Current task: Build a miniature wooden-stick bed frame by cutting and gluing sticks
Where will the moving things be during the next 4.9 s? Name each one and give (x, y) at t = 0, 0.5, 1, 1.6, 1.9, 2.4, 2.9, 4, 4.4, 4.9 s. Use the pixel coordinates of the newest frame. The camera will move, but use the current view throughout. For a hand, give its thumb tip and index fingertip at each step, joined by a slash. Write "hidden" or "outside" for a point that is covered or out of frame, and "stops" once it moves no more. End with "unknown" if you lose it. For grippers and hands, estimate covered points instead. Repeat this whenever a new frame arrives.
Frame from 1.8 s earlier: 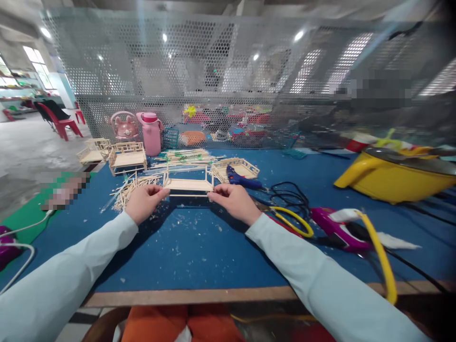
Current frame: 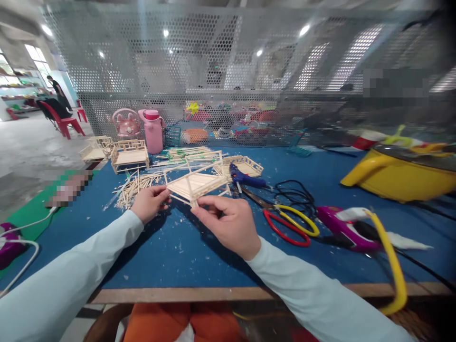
miniature wooden-stick bed frame: (197, 183) (202, 186) (203, 184) (202, 185) (202, 185) (202, 185) (205, 186) (202, 187) (193, 189) (198, 193)
left hand: (176, 190)/(174, 193) (175, 187)/(171, 178) (194, 195)/(192, 192) (192, 195)/(189, 196) (193, 196)/(188, 195) (195, 198)/(190, 191) (196, 176)/(200, 185) (186, 187)/(185, 182) (176, 197)/(172, 192) (180, 203)/(175, 199)
right hand: (194, 208)/(193, 206) (193, 205)/(193, 204) (192, 205)/(189, 203) (192, 205)/(191, 202) (192, 206)/(189, 202) (191, 208)/(187, 205) (190, 209)/(189, 209) (194, 210)/(193, 208) (219, 203)/(217, 206) (218, 207)/(223, 213)

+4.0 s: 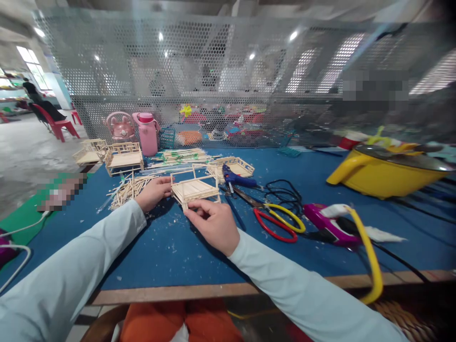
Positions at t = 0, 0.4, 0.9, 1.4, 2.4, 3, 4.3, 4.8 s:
short wooden stick: hidden hidden hidden hidden hidden hidden (148, 200) (159, 207)
left hand: (179, 188)/(178, 183) (170, 198)/(166, 193) (173, 204)/(168, 200) (164, 204)/(161, 189) (163, 198)/(164, 186) (125, 180)/(124, 183) (145, 205)/(149, 200) (156, 216)/(177, 211)
right hand: (187, 210)/(185, 208) (212, 203)/(210, 206) (211, 207)/(216, 212) (205, 223)/(206, 225) (173, 229)/(181, 188) unknown

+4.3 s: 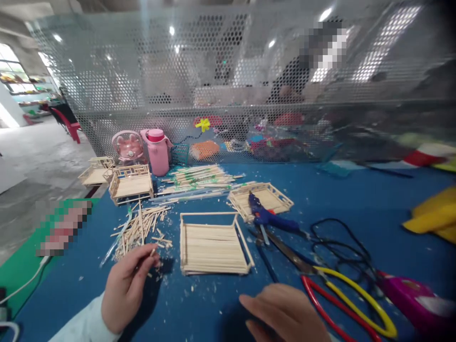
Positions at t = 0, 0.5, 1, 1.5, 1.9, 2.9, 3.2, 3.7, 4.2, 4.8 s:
miniature wooden-stick bed frame: (213, 247) (213, 247) (213, 247) (213, 247) (213, 247) (205, 244) (205, 243) (206, 243) (206, 243) (202, 222)
short wooden stick: (153, 252) (167, 262) (181, 273) (176, 261) (174, 259) (178, 271) (178, 271) (178, 275) (183, 273) (145, 208)
left hand: (149, 261)/(155, 250) (163, 282)/(191, 276) (172, 277)/(179, 273) (168, 268)/(173, 261) (167, 267)/(171, 259) (173, 279)/(179, 273) (172, 281)/(175, 278) (183, 289)/(184, 272) (187, 288)/(186, 273) (149, 209)/(151, 215)
right hand: (255, 319)/(238, 302) (248, 310)/(243, 308) (241, 299)/(238, 294) (263, 247)/(255, 241) (263, 244)/(253, 240) (231, 259)/(237, 249) (232, 258)/(237, 251) (233, 258)/(238, 250) (245, 254)/(240, 237) (229, 223)/(223, 212)

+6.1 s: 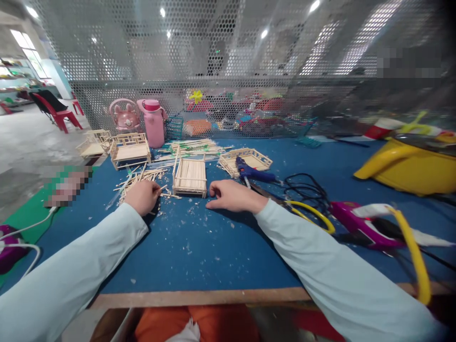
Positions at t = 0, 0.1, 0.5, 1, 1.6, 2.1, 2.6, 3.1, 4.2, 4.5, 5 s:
miniature wooden-stick bed frame: (190, 176) (190, 176) (190, 176) (194, 173) (183, 178) (185, 179) (185, 179) (187, 179) (192, 181) (192, 181) (175, 178)
scissors with red and yellow handles: (296, 210) (296, 210) (288, 208) (297, 216) (246, 182) (239, 192) (238, 190) (234, 187) (222, 190) (226, 193) (256, 203)
left hand: (159, 190)/(159, 194) (160, 191)/(161, 189) (178, 197)/(173, 194) (179, 183)/(178, 187) (168, 182)/(169, 186) (166, 185)/(168, 188) (167, 185)/(169, 189) (169, 187)/(168, 189) (180, 194)/(178, 195) (177, 193)/(177, 193) (153, 173)/(155, 179)
right hand: (209, 205)/(213, 199) (212, 210)/(217, 206) (297, 208)/(286, 204) (308, 223)/(292, 205) (249, 188)/(237, 175) (247, 193)/(233, 184) (248, 189)/(232, 183) (240, 189)/(229, 178) (228, 192)/(221, 181) (230, 193)/(218, 185) (260, 208)/(251, 200)

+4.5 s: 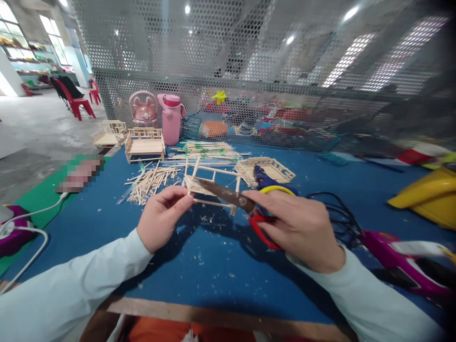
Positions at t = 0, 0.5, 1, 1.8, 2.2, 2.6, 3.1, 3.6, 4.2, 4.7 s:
miniature wooden-stick bed frame: (212, 186) (191, 180) (189, 182) (217, 182) (220, 182) (223, 181) (227, 175) (219, 188) (229, 204) (233, 204)
scissors with red and yellow handles: (254, 207) (283, 221) (317, 249) (332, 246) stops
left hand: (196, 198)/(194, 197) (170, 173)/(170, 179) (172, 174)/(171, 171) unknown
right hand: (254, 206)/(240, 195) (282, 226)/(272, 215) (313, 247)/(308, 243) (237, 183)/(233, 181) (242, 185)/(244, 169) (238, 192)/(235, 177) (244, 190)/(241, 188) (237, 195)/(233, 187) (237, 192)/(222, 191) (240, 197)/(230, 197)

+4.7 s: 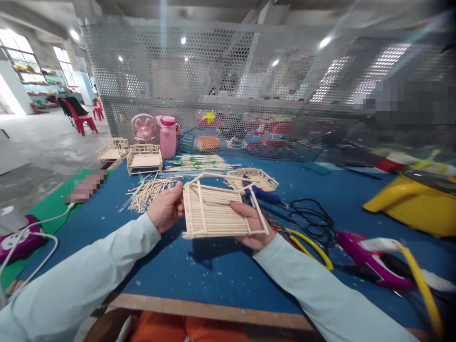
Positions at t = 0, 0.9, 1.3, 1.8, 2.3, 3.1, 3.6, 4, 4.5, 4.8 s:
miniature wooden-stick bed frame: (221, 210) (224, 209) (236, 196) (228, 199) (223, 196) (215, 200) (229, 191) (221, 200) stops
left hand: (184, 180)/(183, 200) (180, 182)/(176, 192) (188, 197)/(185, 196) (199, 198)/(195, 210) (165, 174)/(171, 178) (222, 236)/(208, 253) (165, 193)/(160, 185) (199, 203)/(196, 216) (197, 215)/(179, 213) (199, 216)/(177, 220)
right hand: (227, 204)/(218, 203) (232, 201)/(219, 195) (242, 194)/(231, 192) (235, 195)/(222, 191) (235, 194)/(235, 188) (224, 204)/(234, 194) (240, 189)/(234, 184) (235, 196)/(229, 189) (235, 192)/(223, 190) (232, 197)/(221, 192)

